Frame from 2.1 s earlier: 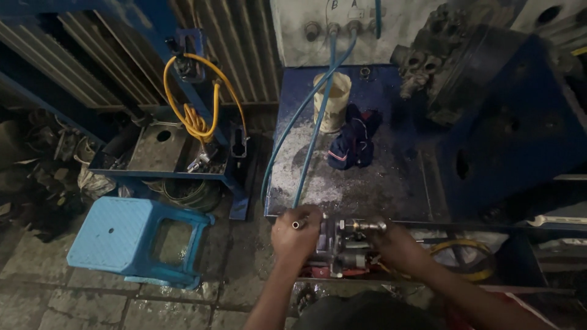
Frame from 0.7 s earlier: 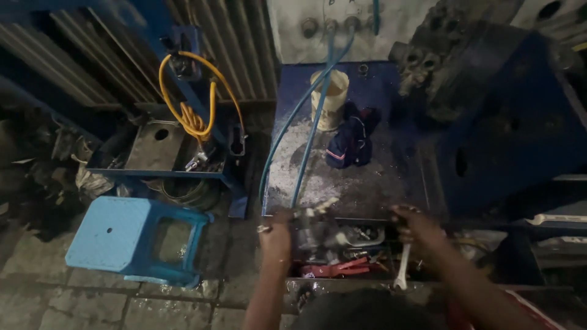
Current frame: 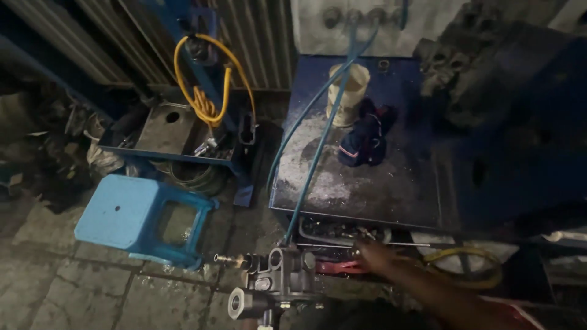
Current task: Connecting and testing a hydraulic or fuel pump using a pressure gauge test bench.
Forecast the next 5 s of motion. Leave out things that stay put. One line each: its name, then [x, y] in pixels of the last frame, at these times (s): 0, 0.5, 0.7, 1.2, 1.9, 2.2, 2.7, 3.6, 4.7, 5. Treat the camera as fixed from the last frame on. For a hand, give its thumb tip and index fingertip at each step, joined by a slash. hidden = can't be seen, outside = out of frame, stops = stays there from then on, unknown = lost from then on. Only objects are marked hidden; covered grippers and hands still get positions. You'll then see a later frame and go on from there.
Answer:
grey metal pump valve body with fittings: [280, 282] [306, 278] [327, 263] [326, 278] [343, 272] [312, 237] [325, 277] [330, 282] [330, 298] [336, 296]
silver combination wrench: [416, 267] [426, 268] [378, 258] [386, 265] [386, 219] [353, 225] [371, 243] hidden hidden [436, 293]
left hand: [264, 257]/[275, 253] [283, 250]/[301, 244] [306, 232]/[312, 233] [315, 244]/[319, 250] [335, 238]/[339, 241] [290, 212]/[294, 209] [321, 238]/[325, 246] [327, 240]/[330, 247] [320, 259]/[329, 266] [320, 274]/[332, 258]
right hand: [356, 260]/[357, 248] [399, 236]/[390, 245] [383, 274]/[379, 272] [379, 260]/[377, 263] [380, 200]/[377, 202] [372, 249]/[369, 231] [363, 245]/[372, 252] [370, 253]/[372, 247] [380, 237]/[384, 235] [434, 222]/[428, 230]

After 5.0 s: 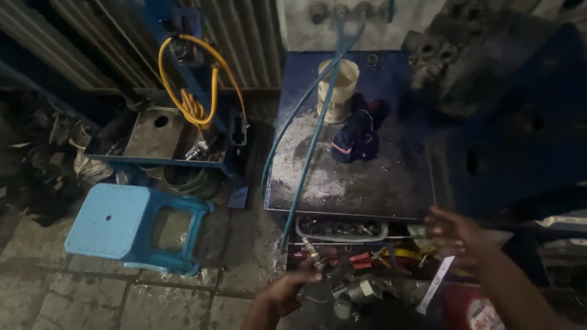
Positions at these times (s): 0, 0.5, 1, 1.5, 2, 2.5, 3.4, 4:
grey metal pump valve body with fittings: [338, 295] [348, 288] [360, 270] [345, 228] [349, 237] [323, 220] [329, 221] [319, 239]
silver combination wrench: [435, 284] [397, 216] [391, 217] [400, 211] [410, 231] [392, 251] [403, 219] [398, 234]
left hand: [321, 275]/[331, 257] [344, 278]/[338, 231] [345, 262]/[348, 257] [331, 208]/[334, 209] [334, 228]/[350, 228] [332, 235]/[324, 218] [321, 219]/[305, 196] [301, 224]/[317, 231]
right hand: [429, 215]/[424, 223] [389, 219]/[389, 221] [377, 218]/[372, 238] [395, 189]/[387, 199] [397, 204]/[398, 215] [383, 245]/[376, 242] [397, 226]/[394, 221] [396, 236]/[391, 228]

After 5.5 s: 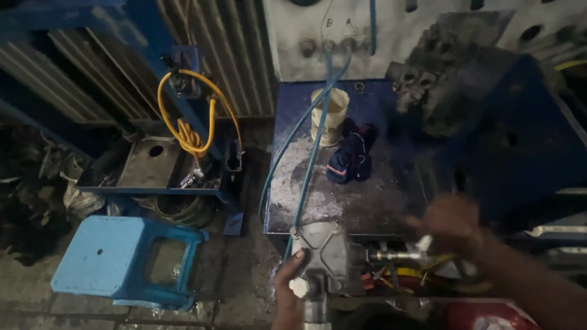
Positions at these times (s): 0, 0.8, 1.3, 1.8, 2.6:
grey metal pump valve body with fittings: [321, 261] [342, 266] [336, 278] [327, 274] [312, 269]
silver combination wrench: [427, 240] [386, 251] [374, 264] [406, 261] [392, 190]
left hand: [294, 260]/[303, 253] [337, 271]/[314, 247] [328, 294]/[305, 274] unknown
right hand: [405, 220]/[424, 228] [391, 283]/[380, 262] [379, 284]/[376, 276] [404, 254]/[408, 251] [365, 262]/[371, 281]

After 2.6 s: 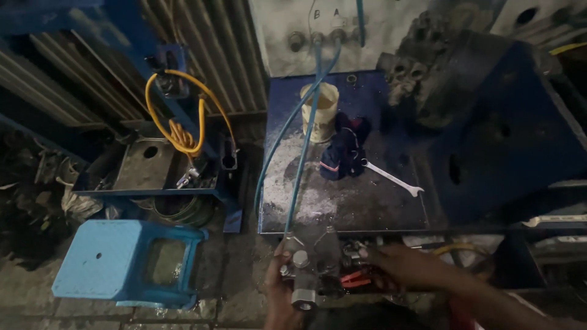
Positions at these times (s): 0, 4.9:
grey metal pump valve body with fittings: [314, 261] [323, 177]
left hand: [285, 252]/[294, 236] [326, 172]/[296, 162]

